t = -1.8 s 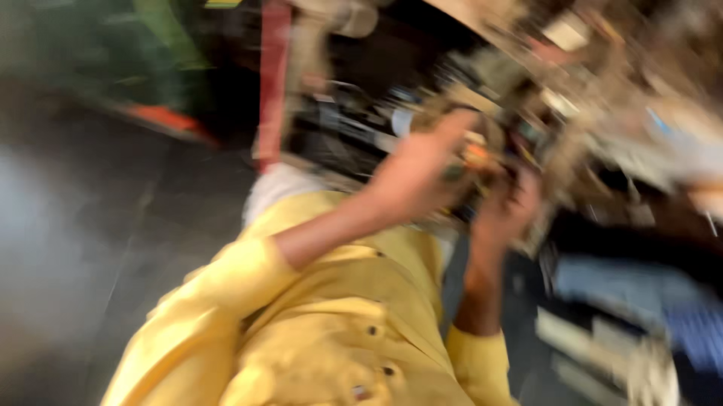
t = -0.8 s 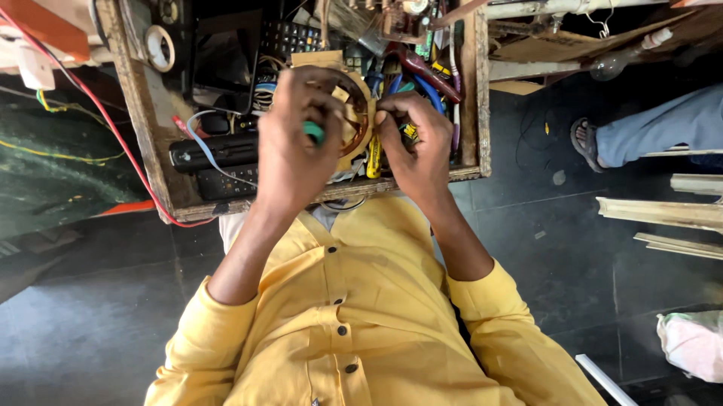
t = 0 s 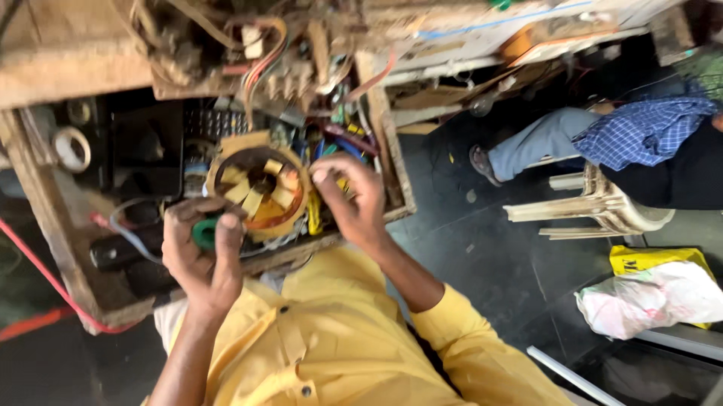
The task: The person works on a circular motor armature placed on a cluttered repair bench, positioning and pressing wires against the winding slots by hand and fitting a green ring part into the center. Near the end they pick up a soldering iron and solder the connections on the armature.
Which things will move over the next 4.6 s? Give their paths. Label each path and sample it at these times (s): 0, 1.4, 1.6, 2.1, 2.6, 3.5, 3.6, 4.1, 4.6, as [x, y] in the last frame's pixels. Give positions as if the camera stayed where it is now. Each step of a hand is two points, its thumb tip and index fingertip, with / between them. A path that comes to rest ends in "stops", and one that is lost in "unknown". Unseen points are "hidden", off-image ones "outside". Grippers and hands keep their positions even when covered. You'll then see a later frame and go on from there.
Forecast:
round copper-wound coil: [259, 189] [267, 193] [267, 192] [271, 187] [273, 188] [266, 188] stops
green solder wire spool: [207, 233] [267, 248] [272, 244] [274, 243] [274, 255] [268, 251] stops
small blue-handled blade: hidden hidden hidden [362, 184] [329, 202] [302, 199] [301, 200] [299, 200] [300, 194]
left hand: [230, 212]/[216, 201] [283, 233]/[275, 194] [287, 233]/[277, 192] [290, 232]/[279, 192] [284, 234]/[273, 193] [276, 233]/[271, 197] stops
right hand: [319, 175]/[318, 169] [375, 208]/[370, 195] [372, 208]/[370, 198] [370, 191]/[362, 169] [324, 205]/[325, 189] [301, 205]/[303, 192] [302, 208]/[303, 193] [297, 209]/[300, 190] [300, 201]/[301, 185]

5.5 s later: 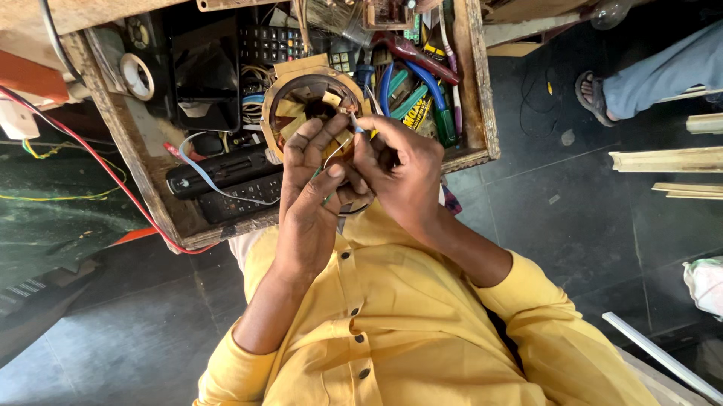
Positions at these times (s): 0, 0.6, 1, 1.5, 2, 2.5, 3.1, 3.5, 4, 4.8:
green solder wire spool: [321, 187] [319, 187] [321, 183] [321, 180] [321, 178] [323, 179] [317, 183] [326, 185] [331, 188] [342, 188]
small blue-handled blade: [358, 127] [356, 127] [355, 128] [357, 124] [359, 120] [365, 119] [362, 118] [357, 118] [365, 116] [364, 114]
left hand: [335, 170]/[320, 121] [330, 169]/[320, 119] [335, 166]/[320, 117] [336, 164]/[319, 115] [338, 164]/[321, 114] [339, 167]/[320, 114] [343, 171]/[307, 110] [356, 172]/[311, 110] [360, 173]/[313, 113] [368, 175]/[319, 112]
right hand: [357, 137]/[359, 121] [356, 137]/[358, 120] [357, 135]/[356, 121] [356, 132]/[357, 118] [360, 128]/[361, 113] [365, 126]/[365, 113] [363, 128]/[363, 115] [361, 127]/[361, 115] [364, 125]/[362, 112] [370, 129]/[371, 114]

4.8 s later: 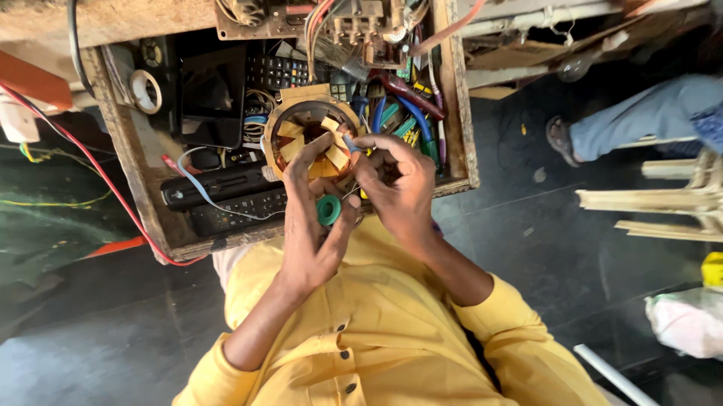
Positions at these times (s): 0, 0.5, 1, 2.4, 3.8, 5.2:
green solder wire spool: [328, 210] [311, 200] [316, 193] [315, 197] [336, 217] [330, 206]
small blue-handled blade: [351, 143] [365, 140] [365, 136] [365, 139] [353, 135] [354, 134]
left hand: [353, 199]/[310, 139] [328, 193]/[316, 134] [326, 186]/[323, 133] [331, 187]/[326, 137] [360, 217]/[347, 172] [351, 206]/[331, 150]
right hand: [356, 157]/[357, 144] [372, 148]/[373, 135] [372, 138]/[370, 132] [371, 141]/[371, 138] [357, 137]/[351, 129] [358, 134]/[360, 127]

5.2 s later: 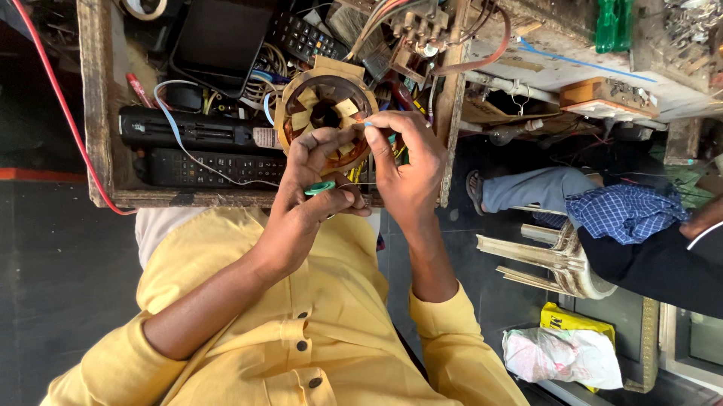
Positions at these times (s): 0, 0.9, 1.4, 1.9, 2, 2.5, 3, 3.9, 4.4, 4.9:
green solder wire spool: [320, 187] [315, 197] [303, 197] [304, 196] [303, 196] [344, 198] [347, 189] [350, 197] stops
small blue-handled blade: [367, 124] [365, 124] [370, 121] [368, 129] [377, 129] [400, 130] [391, 125] [383, 126] stops
left hand: [344, 192]/[335, 132] [341, 199]/[331, 143] [330, 190]/[328, 169] [331, 191]/[329, 172] [330, 190]/[329, 169] [349, 185]/[357, 130] [349, 177]/[365, 125] [364, 214]/[353, 129] stops
right hand: [371, 125]/[375, 119] [368, 127]/[373, 119] [371, 126]/[379, 117] [370, 134]/[378, 126] [377, 132]/[386, 121] [396, 132]/[404, 121] [391, 136]/[397, 122] [375, 126]/[367, 112] [374, 118]/[367, 105] [374, 124]/[364, 114]

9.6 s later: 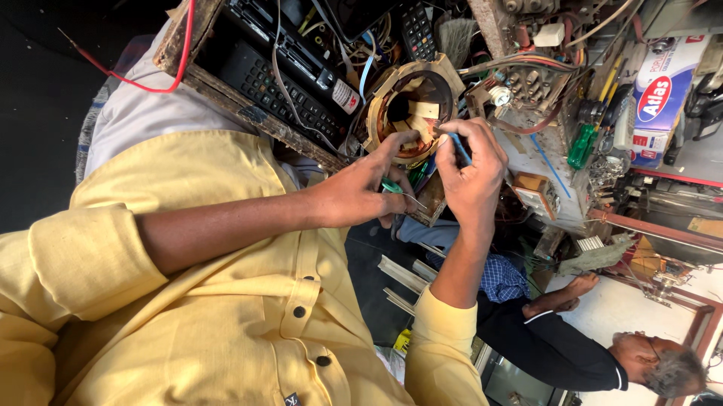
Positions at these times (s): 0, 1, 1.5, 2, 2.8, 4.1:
small blue-handled blade: [459, 147] [447, 144] [445, 144] stops

